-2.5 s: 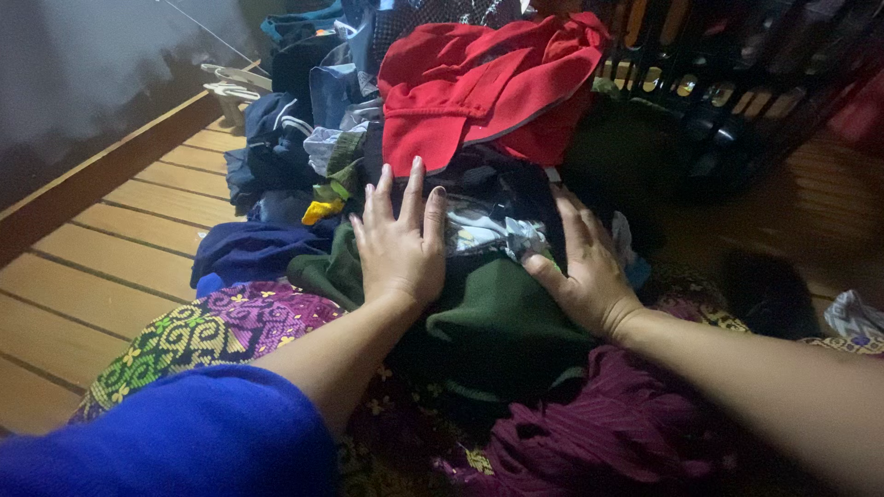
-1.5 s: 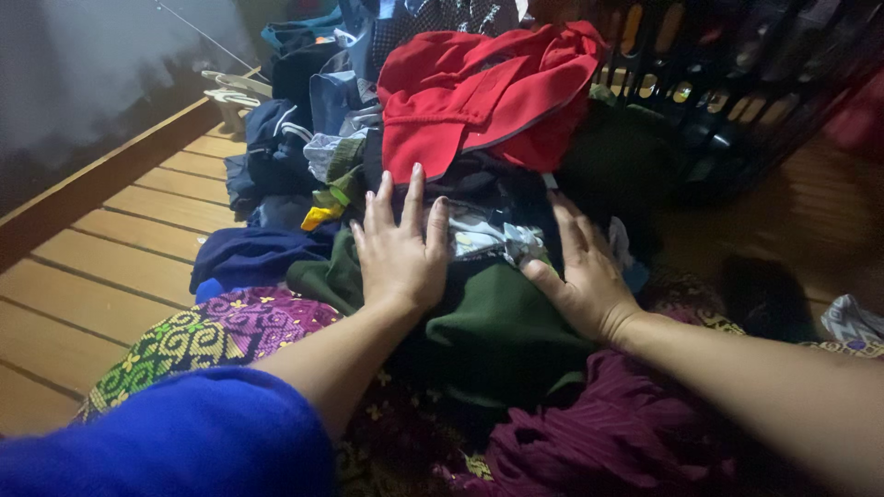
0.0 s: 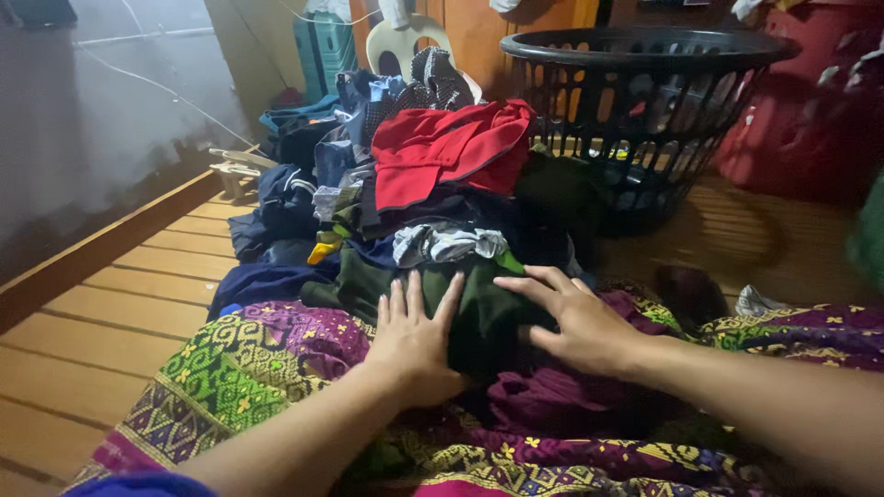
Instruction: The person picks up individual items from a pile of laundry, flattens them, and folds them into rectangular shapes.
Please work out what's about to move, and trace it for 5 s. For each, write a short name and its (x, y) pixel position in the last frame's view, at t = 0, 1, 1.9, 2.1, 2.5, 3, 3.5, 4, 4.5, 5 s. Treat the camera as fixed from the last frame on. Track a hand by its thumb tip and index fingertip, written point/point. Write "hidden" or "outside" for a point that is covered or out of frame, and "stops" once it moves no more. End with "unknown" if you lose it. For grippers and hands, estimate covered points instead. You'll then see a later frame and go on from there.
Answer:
light grey cartoon-print pants: (449, 246) (449, 246) (559, 349) (588, 369) (547, 314) (524, 300) (548, 305) (481, 320) (500, 291) (509, 332)
dark green garment: (470, 311) (484, 325) (604, 415) stops
left hand: (470, 382)/(456, 270) (556, 401)/(554, 350) (445, 318)/(455, 217) (443, 306)/(462, 242) (513, 269)/(529, 293) (437, 320)/(468, 278) (416, 233)/(426, 231) (425, 232)/(442, 237) (401, 276)/(399, 257) (503, 328)/(507, 308)
right hand: (525, 339)/(499, 280) (506, 273)/(498, 199) (540, 296)/(505, 333) (553, 308)/(532, 352) (566, 335)/(515, 220) (565, 294)/(554, 293) (612, 236)/(590, 238) (531, 272)/(547, 244) (718, 152)/(651, 165) (536, 315)/(504, 244)

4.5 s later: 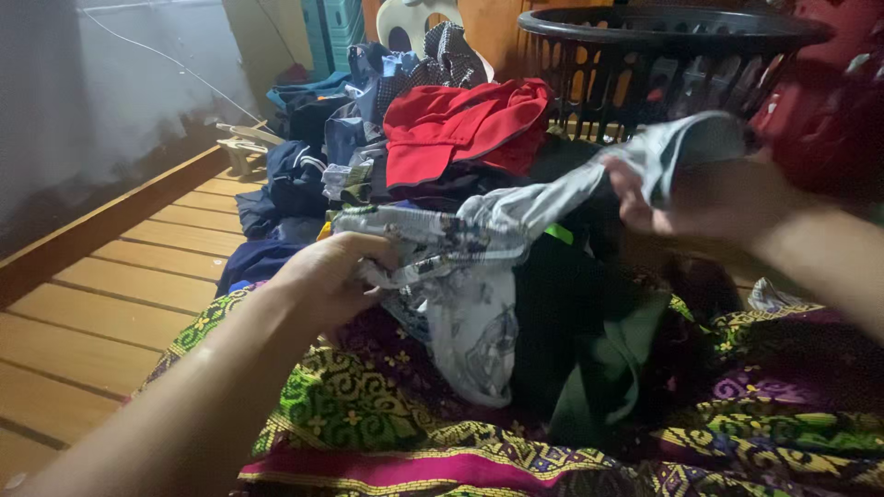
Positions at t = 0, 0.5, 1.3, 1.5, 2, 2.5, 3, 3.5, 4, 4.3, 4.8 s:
light grey cartoon-print pants: (483, 262) (490, 291) (522, 272) (525, 273) (573, 248) (626, 250) (629, 211) (546, 233) (557, 224) (569, 218) (589, 238)
left hand: (393, 257)/(391, 241) (487, 299)/(490, 283) (476, 273)/(464, 262) (489, 257)/(468, 243) (637, 333)/(634, 270) (494, 334)/(473, 297) (422, 114)/(424, 124) (585, 292)/(548, 255) (629, 291)/(592, 281) (562, 268)/(566, 223) (544, 277)/(546, 235)
right hand: (666, 140)/(612, 153) (516, 282)/(485, 223) (616, 232)/(617, 233) (620, 198)/(618, 224) (575, 254)/(568, 272) (637, 208)/(618, 222) (714, 170)/(681, 174) (599, 246)/(572, 250) (615, 234)/(641, 221) (565, 238)/(564, 217) (569, 237)/(564, 219)

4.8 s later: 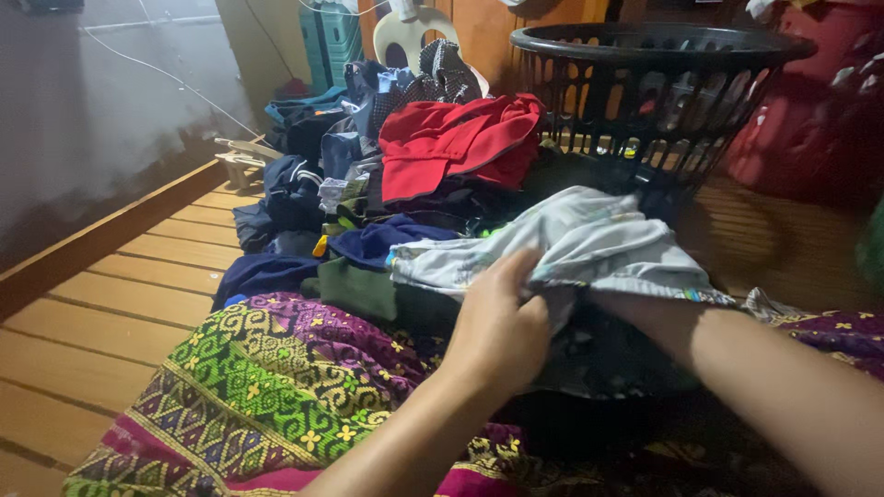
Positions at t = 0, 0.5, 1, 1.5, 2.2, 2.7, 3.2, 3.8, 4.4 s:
light grey cartoon-print pants: (580, 251) (576, 263) (601, 244) (585, 276) (588, 258) (509, 307) (506, 309) (514, 313) (497, 321)
left hand: (535, 292)/(537, 250) (538, 252)/(540, 237) (514, 246)/(528, 216) (546, 307)/(541, 282) (583, 284)/(584, 286) (435, 235)/(445, 267) (337, 238)/(311, 200) (456, 352)/(492, 299) (483, 283)/(465, 297)
right hand: (561, 250)/(556, 232) (559, 279)/(547, 269) (561, 241)/(550, 221) (576, 290)/(561, 273) (529, 257)/(512, 265) (493, 275)/(472, 286) (616, 306)/(630, 326) (573, 292)/(572, 269) (503, 227)/(491, 189)

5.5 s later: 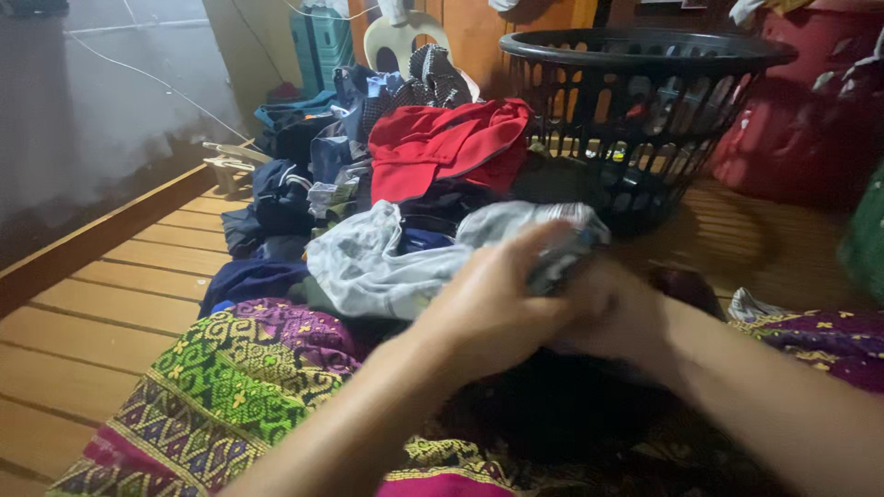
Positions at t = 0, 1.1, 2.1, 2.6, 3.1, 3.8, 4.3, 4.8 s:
light grey cartoon-print pants: (442, 260) (481, 255) (519, 249) (500, 237) (501, 256) (600, 242) (597, 252) (538, 309)
left hand: (574, 303)/(577, 245) (494, 244)/(506, 253) (520, 235)/(529, 225) (506, 236)/(508, 221) (601, 291)/(592, 246) (624, 306)/(629, 286) (634, 279)/(628, 323) (475, 231)/(509, 249)
right hand: (532, 290)/(514, 276) (569, 211)/(536, 218) (508, 291)/(528, 325) (521, 253)/(582, 276) (575, 224)/(556, 249) (589, 237)/(570, 256) (560, 240)/(537, 257) (521, 267)/(488, 288)

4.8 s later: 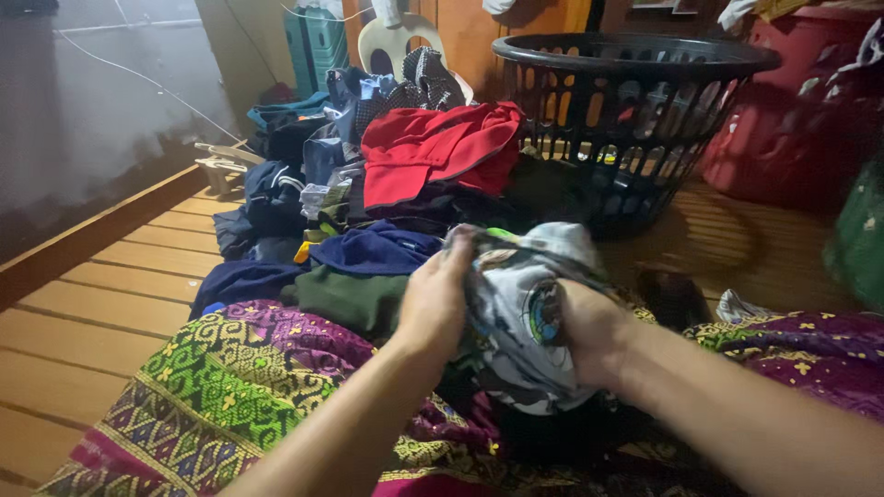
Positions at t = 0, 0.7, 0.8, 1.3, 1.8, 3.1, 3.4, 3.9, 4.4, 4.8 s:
light grey cartoon-print pants: (525, 311) (526, 297) (526, 291) (500, 304) (464, 290) (494, 291) (484, 312) (478, 303) (491, 324) (509, 291)
left hand: (463, 234)/(497, 252) (382, 244)/(411, 259) (363, 234)/(392, 250) (288, 230)/(327, 239) (346, 250)/(367, 243) (386, 278)/(355, 282) (331, 271)/(329, 261) (347, 337)/(362, 343) (385, 290)/(373, 320) (355, 185)/(360, 191)
right hand: (509, 269)/(476, 290) (660, 252)/(618, 262) (681, 245)/(647, 253) (686, 254)/(673, 271) (571, 324)/(541, 275) (603, 328)/(604, 343) (555, 307)/(580, 350) (575, 221)/(570, 235) (542, 256)/(539, 279) (567, 214)/(557, 234)

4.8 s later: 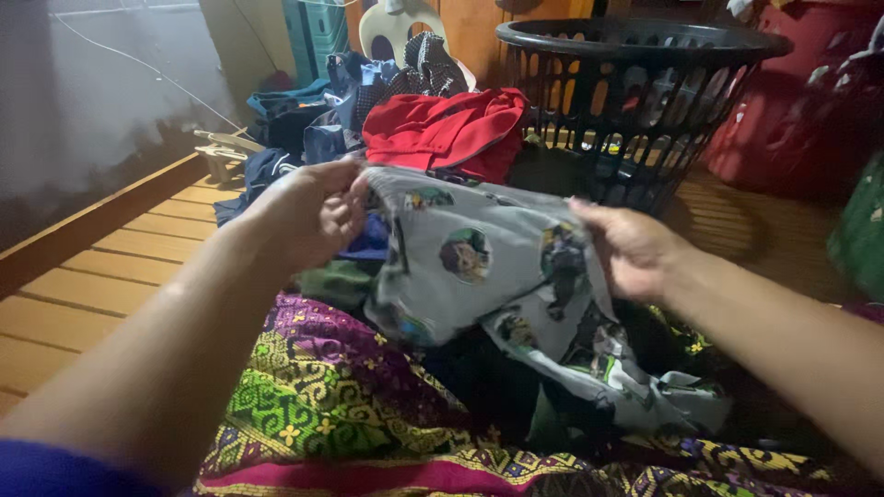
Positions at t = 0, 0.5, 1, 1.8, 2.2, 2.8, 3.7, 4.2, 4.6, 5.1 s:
light grey cartoon-print pants: (511, 276) (509, 289) (512, 284) (512, 292) (506, 293) (508, 285) (549, 121) (466, 265) (467, 284) (452, 282)
left hand: (356, 169)/(362, 175) (424, 242)/(411, 260) (390, 214)/(389, 207) (385, 238)/(381, 254) (404, 253)/(397, 265) (380, 255)/(397, 199) (399, 91)/(395, 60) (366, 230)/(375, 268) (345, 278)/(372, 250) (327, 222)/(298, 206)
right hand: (570, 199)/(560, 219) (561, 240)/(545, 258) (578, 214)/(568, 224) (581, 251)/(584, 242) (575, 265)/(578, 242) (566, 241)/(543, 212) (632, 101)/(636, 84) (570, 317)/(571, 299) (529, 354)/(548, 360) (528, 243)/(523, 212)

